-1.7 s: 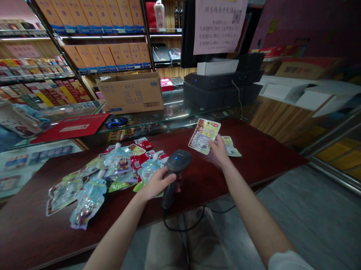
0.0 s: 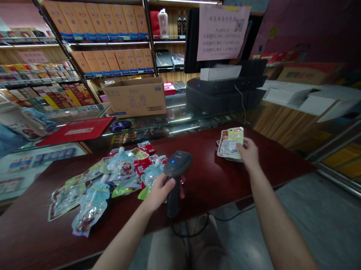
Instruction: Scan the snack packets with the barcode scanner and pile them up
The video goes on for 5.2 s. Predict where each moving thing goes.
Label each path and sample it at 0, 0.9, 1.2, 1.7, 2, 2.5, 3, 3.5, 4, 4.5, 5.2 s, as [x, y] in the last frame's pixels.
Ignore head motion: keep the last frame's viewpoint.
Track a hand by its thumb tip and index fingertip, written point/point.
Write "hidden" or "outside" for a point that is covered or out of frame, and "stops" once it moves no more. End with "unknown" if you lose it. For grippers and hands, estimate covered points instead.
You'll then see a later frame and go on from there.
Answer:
black barcode scanner: [176, 174] [164, 171] [149, 173] [134, 182] [135, 183] [154, 173] [183, 163] [185, 171] [188, 175] [188, 174] [182, 170]
yellow snack packet: [231, 143] [234, 153] stops
red snack packet: [170, 168] [170, 168] [170, 168] [172, 181] [173, 177] [193, 155] [211, 145] [213, 144] [213, 144] [213, 144] [240, 141]
left hand: [176, 179]/[183, 180] [159, 176]/[171, 175] [144, 177]/[156, 176] [127, 186]/[140, 185] [130, 186]/[143, 184] [154, 176]/[158, 178] [184, 162]/[188, 165] [188, 174]/[189, 174] [192, 178]/[191, 179] [191, 177]/[191, 180] [183, 172]/[187, 174]
right hand: [236, 143]/[239, 139] [220, 152]/[220, 147] [188, 159]/[187, 156] [169, 174]/[174, 164] [173, 172]/[176, 164] [195, 149]/[198, 145] [212, 141]/[216, 139] [214, 141]/[218, 140] [214, 141]/[217, 139] [215, 141]/[219, 140] [243, 137]/[246, 136]

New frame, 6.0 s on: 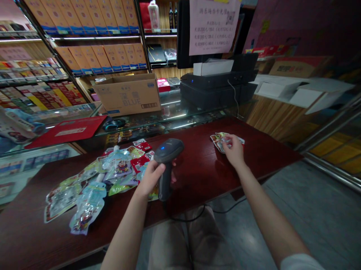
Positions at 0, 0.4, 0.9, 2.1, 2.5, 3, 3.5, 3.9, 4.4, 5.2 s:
black barcode scanner: [167, 160] [142, 168] [137, 178] [141, 180] [155, 169] [173, 164] [177, 173] [178, 173] [175, 171] [165, 162]
red snack packet: [164, 160] [164, 160] [163, 161] [180, 148] [192, 141] [198, 140] [199, 141] [199, 141] [203, 140] [237, 143]
left hand: [164, 164]/[175, 163] [136, 170]/[149, 169] [131, 181]/[144, 175] [136, 182]/[150, 176] [154, 172]/[160, 173] [174, 164]/[177, 166] [179, 179]/[179, 177] [178, 179]/[180, 177] [173, 177]/[176, 177] [159, 165]/[174, 162]
right hand: [223, 142]/[224, 137] [175, 156]/[174, 152] [168, 161]/[169, 154] [180, 147]/[182, 141] [193, 140]/[194, 132] [200, 137]/[200, 132] [200, 138]/[201, 134] [200, 138]/[201, 133] [203, 137]/[204, 132] [240, 141]/[241, 140]

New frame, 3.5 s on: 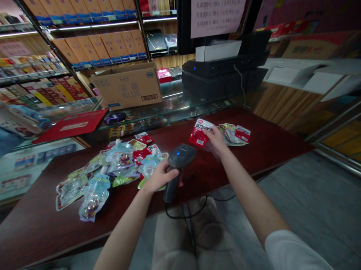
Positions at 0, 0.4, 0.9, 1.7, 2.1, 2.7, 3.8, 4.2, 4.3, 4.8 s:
black barcode scanner: [178, 165] [179, 165] [176, 163] [166, 154] [158, 161] [138, 171] [133, 174] [143, 168] [149, 166] [177, 164]
red snack packet: [201, 133] [200, 133] [205, 131] [241, 135] [242, 135] [266, 144] stops
blue spouted jelly pouch: [149, 166] [149, 166] [149, 166] [149, 166] [149, 166] [146, 174] [155, 157] [182, 139] [191, 136] [200, 134]
left hand: [179, 171]/[180, 169] [179, 171]/[181, 169] [173, 169]/[177, 169] [159, 157]/[175, 154] [156, 165]/[166, 163] [134, 176]/[148, 179] [128, 176]/[142, 183] [141, 170]/[151, 177] [148, 168]/[157, 178] [182, 164]/[183, 168]
right hand: [202, 130]/[203, 125] [203, 130]/[203, 124] [205, 129]/[207, 123] [245, 132]/[247, 131] [247, 131]/[251, 129] [163, 155]/[164, 151] [171, 139]/[174, 140] [190, 128]/[193, 129] [198, 125]/[200, 127] [206, 125]/[205, 126]

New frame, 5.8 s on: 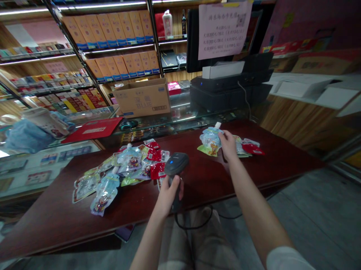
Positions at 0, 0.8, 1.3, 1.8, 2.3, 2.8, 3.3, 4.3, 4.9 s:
black barcode scanner: [175, 173] [165, 177] [159, 176] [153, 170] [159, 166] [166, 163] [186, 168] [192, 173] [176, 167]
blue spouted jelly pouch: [210, 140] [242, 145] [246, 145] [246, 145] [246, 145] [246, 145] [246, 145] [246, 145] hidden
yellow snack packet: [162, 183] [162, 183] [162, 183] [167, 175] [179, 163] [190, 145] [211, 139] [214, 140] [222, 136]
left hand: [178, 175]/[180, 180] [167, 179]/[171, 186] [160, 177]/[167, 188] [153, 170]/[158, 179] [159, 166]/[164, 174] [168, 163]/[173, 166] [189, 169]/[190, 173] [196, 174]/[196, 180] [178, 167]/[181, 176]
right hand: [219, 132]/[218, 133] [247, 140]/[248, 138] [189, 156]/[189, 151] [173, 163]/[175, 161] [186, 147]/[186, 146] [201, 135]/[201, 134] [220, 132]/[220, 131] [222, 133]/[221, 133] [234, 129]/[232, 128]

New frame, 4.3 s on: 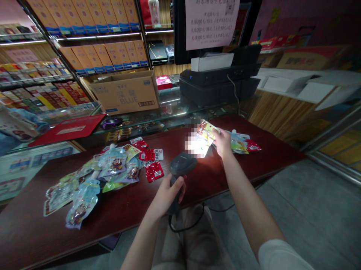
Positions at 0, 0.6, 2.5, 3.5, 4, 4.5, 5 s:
black barcode scanner: [179, 174] [161, 170] [149, 155] [165, 149] [167, 149] [172, 146] [154, 151]
yellow snack packet: [202, 139] [211, 133] [230, 140] stops
red snack packet: [154, 170] [154, 170] [154, 170] [154, 170] [166, 169] [176, 167] [176, 167]
blue spouted jelly pouch: [83, 202] [83, 202] [83, 202] [83, 202] [110, 198] [115, 200] [102, 197]
blue spouted jelly pouch: [113, 160] [113, 160] [113, 160] [113, 160] [133, 158] [139, 158] [138, 157]
yellow snack packet: [59, 197] [59, 197] [59, 197] [58, 191] [84, 182] [88, 184] [95, 180]
green-edged snack pouch: [118, 182] [118, 182] [118, 182] [118, 182] [144, 177] [149, 176] [130, 177]
yellow snack packet: [88, 169] [88, 169] [88, 169] [89, 161] [110, 158] [118, 156] [116, 154]
left hand: [183, 176]/[184, 181] [163, 170]/[167, 178] [140, 158]/[145, 155] [94, 164]/[90, 165] [116, 162]/[113, 160] [119, 156]/[117, 153] [150, 157]/[156, 152]
right hand: [211, 130]/[211, 129] [223, 125]/[222, 124] [149, 173]/[151, 164] [161, 161]/[164, 157] [165, 159]/[167, 158] [174, 158]/[173, 158] [155, 168]/[160, 158]

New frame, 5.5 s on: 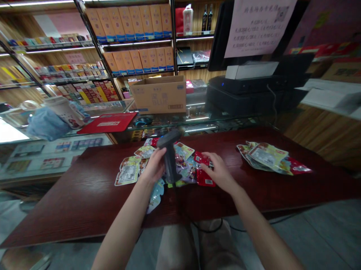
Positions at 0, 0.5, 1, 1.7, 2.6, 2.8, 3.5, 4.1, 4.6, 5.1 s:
black barcode scanner: [169, 150] [171, 152] [180, 159] [190, 168] [181, 159] [183, 160] [182, 156] [190, 152] [198, 163] [197, 163]
red snack packet: [202, 158] [208, 158] [225, 142] [225, 144] [274, 155] [273, 155] [277, 157] stops
red snack packet: [205, 176] [205, 176] [205, 176] [205, 176] [205, 176] [205, 176] [205, 174] [222, 151] [222, 144] [221, 145]
left hand: [168, 148]/[171, 149] [169, 150]/[181, 156] [182, 160]/[186, 166] [196, 171]/[193, 172] [180, 159]/[191, 163] [182, 161]/[192, 163] [183, 156]/[189, 155] [192, 148]/[197, 156] [205, 164]/[201, 170] [204, 162]/[201, 170]
right hand: [202, 163]/[200, 154] [212, 163]/[216, 157] [226, 136]/[227, 134] [225, 139]/[226, 136] [276, 147]/[281, 148] [276, 149]/[281, 147] [202, 167]/[206, 160] [220, 143]/[225, 140] [222, 138]/[226, 134] [221, 139]/[225, 135]

